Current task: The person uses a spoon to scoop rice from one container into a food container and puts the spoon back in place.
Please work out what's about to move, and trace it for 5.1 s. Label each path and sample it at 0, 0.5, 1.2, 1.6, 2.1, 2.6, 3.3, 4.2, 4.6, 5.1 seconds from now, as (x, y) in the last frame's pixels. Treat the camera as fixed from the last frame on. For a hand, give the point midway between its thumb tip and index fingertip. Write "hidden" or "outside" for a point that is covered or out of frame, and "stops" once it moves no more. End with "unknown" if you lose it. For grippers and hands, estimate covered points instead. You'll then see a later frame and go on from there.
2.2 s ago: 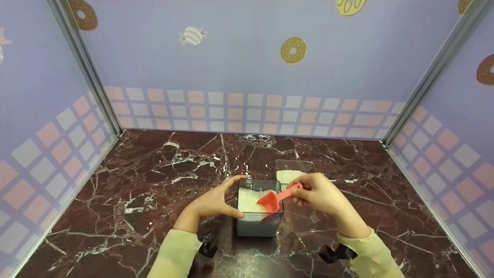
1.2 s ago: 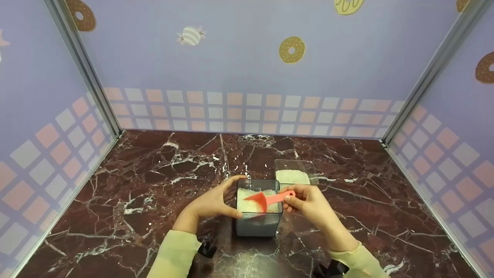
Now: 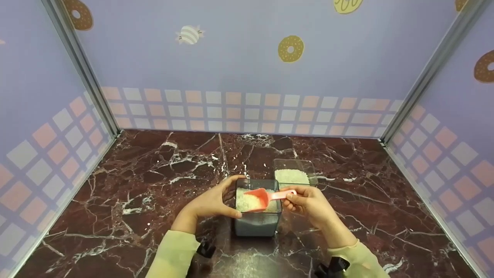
red plastic scoop: (267, 198) (267, 195) (277, 186) (300, 168) (304, 172) (318, 171) (317, 169) (306, 161) (289, 179) (275, 185)
right hand: (279, 191) (281, 188) (293, 182) (317, 169) (317, 170) (328, 168) (325, 168) (324, 162) (308, 175) (279, 176)

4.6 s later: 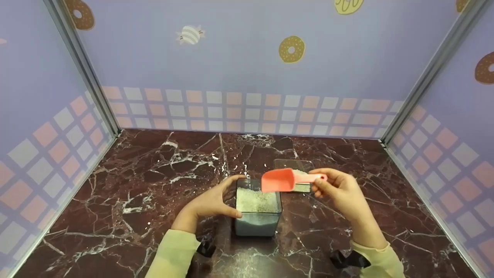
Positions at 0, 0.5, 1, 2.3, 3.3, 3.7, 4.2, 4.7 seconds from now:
red plastic scoop: (289, 179) (276, 185) (272, 190) (260, 191) (265, 190) (267, 189) (272, 184) (299, 165)
right hand: (309, 175) (279, 175) (279, 178) (272, 184) (279, 183) (283, 182) (288, 178) (315, 165)

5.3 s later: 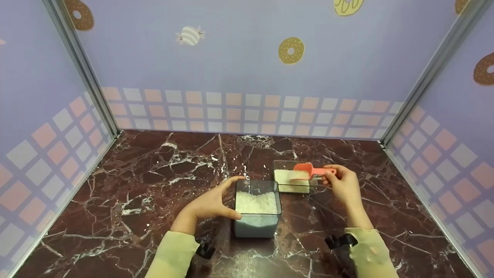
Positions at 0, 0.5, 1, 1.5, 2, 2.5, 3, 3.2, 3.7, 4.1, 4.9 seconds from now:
red plastic scoop: (310, 171) (320, 169) (319, 165) (300, 165) (279, 185) (271, 198) (274, 201) (274, 201) (264, 201) (264, 199) (270, 192)
right hand: (322, 165) (330, 164) (330, 162) (320, 162) (289, 176) (276, 186) (280, 189) (283, 191) (274, 192) (277, 190) (284, 185)

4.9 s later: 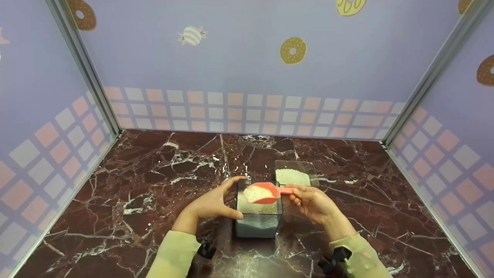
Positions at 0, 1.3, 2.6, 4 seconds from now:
red plastic scoop: (271, 192) (325, 171) (307, 164) (272, 195)
right hand: (285, 186) (334, 166) (328, 163) (280, 186)

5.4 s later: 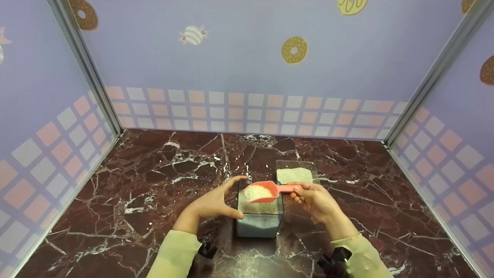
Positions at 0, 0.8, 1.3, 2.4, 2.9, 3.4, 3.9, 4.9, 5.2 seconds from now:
red plastic scoop: (272, 191) (296, 171) (312, 169) (318, 159) (303, 162) (277, 186) (272, 202) (269, 199) (267, 198)
right hand: (287, 184) (313, 170) (325, 166) (333, 161) (322, 163) (286, 178) (277, 194) (280, 191) (281, 189)

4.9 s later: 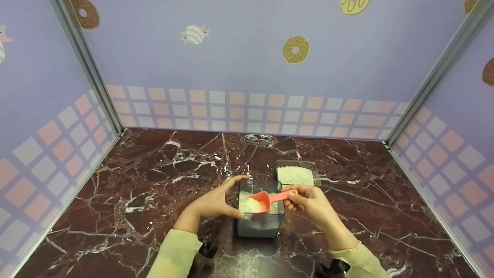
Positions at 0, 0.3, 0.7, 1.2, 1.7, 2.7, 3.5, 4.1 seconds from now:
red plastic scoop: (269, 199) (268, 198) (270, 195) (274, 192) (299, 170) (323, 172) (319, 160) (282, 188)
right hand: (281, 191) (282, 189) (285, 187) (289, 187) (316, 170) (332, 167) (336, 164) (298, 181)

